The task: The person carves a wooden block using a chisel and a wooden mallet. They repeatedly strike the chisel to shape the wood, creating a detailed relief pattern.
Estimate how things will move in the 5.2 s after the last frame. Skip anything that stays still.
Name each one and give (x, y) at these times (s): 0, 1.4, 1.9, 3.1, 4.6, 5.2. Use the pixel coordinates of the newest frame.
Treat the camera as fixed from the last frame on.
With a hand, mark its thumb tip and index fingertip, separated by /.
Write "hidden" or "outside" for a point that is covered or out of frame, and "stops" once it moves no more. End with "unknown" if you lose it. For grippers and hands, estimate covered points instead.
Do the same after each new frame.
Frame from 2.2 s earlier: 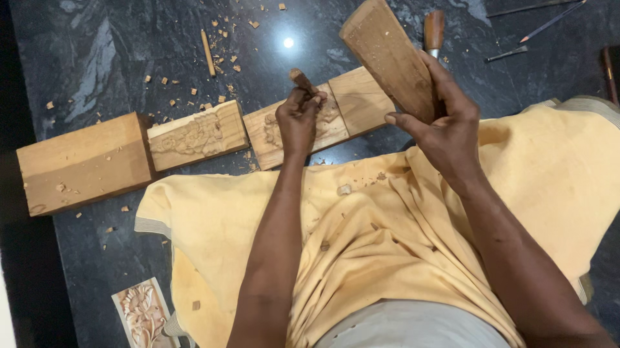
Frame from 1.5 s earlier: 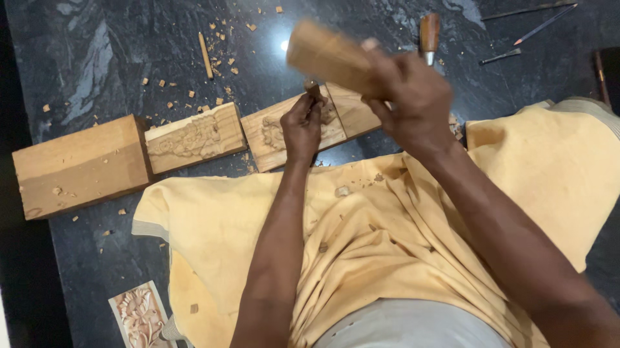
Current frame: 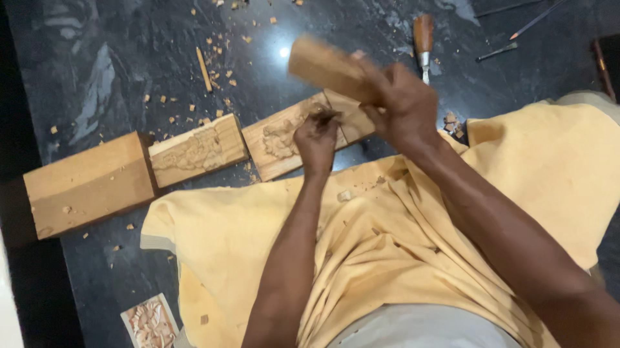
wooden block mallet: (347, 78) (379, 76) (328, 59) (336, 83) (392, 63) (360, 75)
small carving chisel with worn handle: (323, 118) (300, 101) (305, 101) (310, 110) (306, 99) (300, 105)
left hand: (333, 117)/(332, 110) (313, 108)/(311, 104) (315, 112)/(314, 109) (315, 114)/(313, 106) (315, 110)/(317, 103) (319, 112)/(319, 103)
right hand: (365, 103)/(355, 59) (379, 119)/(399, 58) (344, 93)/(343, 40) (348, 98)/(336, 64) (384, 112)/(413, 47) (378, 107)/(372, 60)

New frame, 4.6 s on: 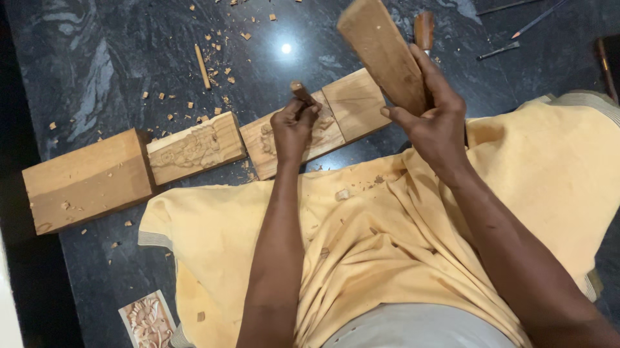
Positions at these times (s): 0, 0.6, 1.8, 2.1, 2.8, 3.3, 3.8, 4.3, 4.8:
wooden block mallet: (390, 61) (358, 73) (389, 88) stops
small carving chisel with worn handle: (305, 97) (298, 102) (209, 121) (183, 131) (190, 129) (192, 127) (202, 127) stops
wide wooden board with relief carving: (316, 124) (316, 124) (313, 124) (335, 86) (332, 138) (315, 146) (312, 129) (295, 42) (324, 147)
left hand: (314, 108)/(316, 101) (318, 110)/(318, 101) (221, 126)/(216, 114) (198, 134)/(192, 124) (206, 132)/(199, 121) (203, 129)/(200, 120) (213, 130)/(211, 119) stops
right hand: (382, 111)/(412, 45) (377, 105)/(372, 58) (361, 145)/(334, 82) (379, 58)/(355, 84) (382, 164)/(349, 111) (363, 178)/(342, 128) (335, 161)/(318, 101) (310, 87)/(282, 33) (349, 178)/(316, 137)

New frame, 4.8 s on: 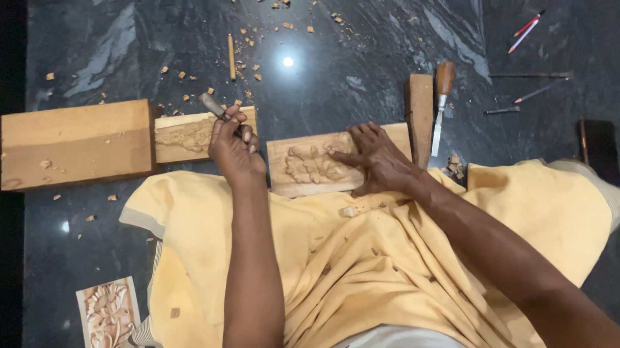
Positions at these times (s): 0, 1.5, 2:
small carving chisel with worn handle: (221, 113) (233, 111) (160, 124)
wide wooden board with relief carving: (340, 161) (331, 107) (330, 127)
left hand: (235, 122)/(234, 108) (237, 105)/(246, 106) (168, 114)/(175, 113)
right hand: (352, 196)/(329, 150) (333, 142)/(318, 82) (334, 161)/(311, 108)

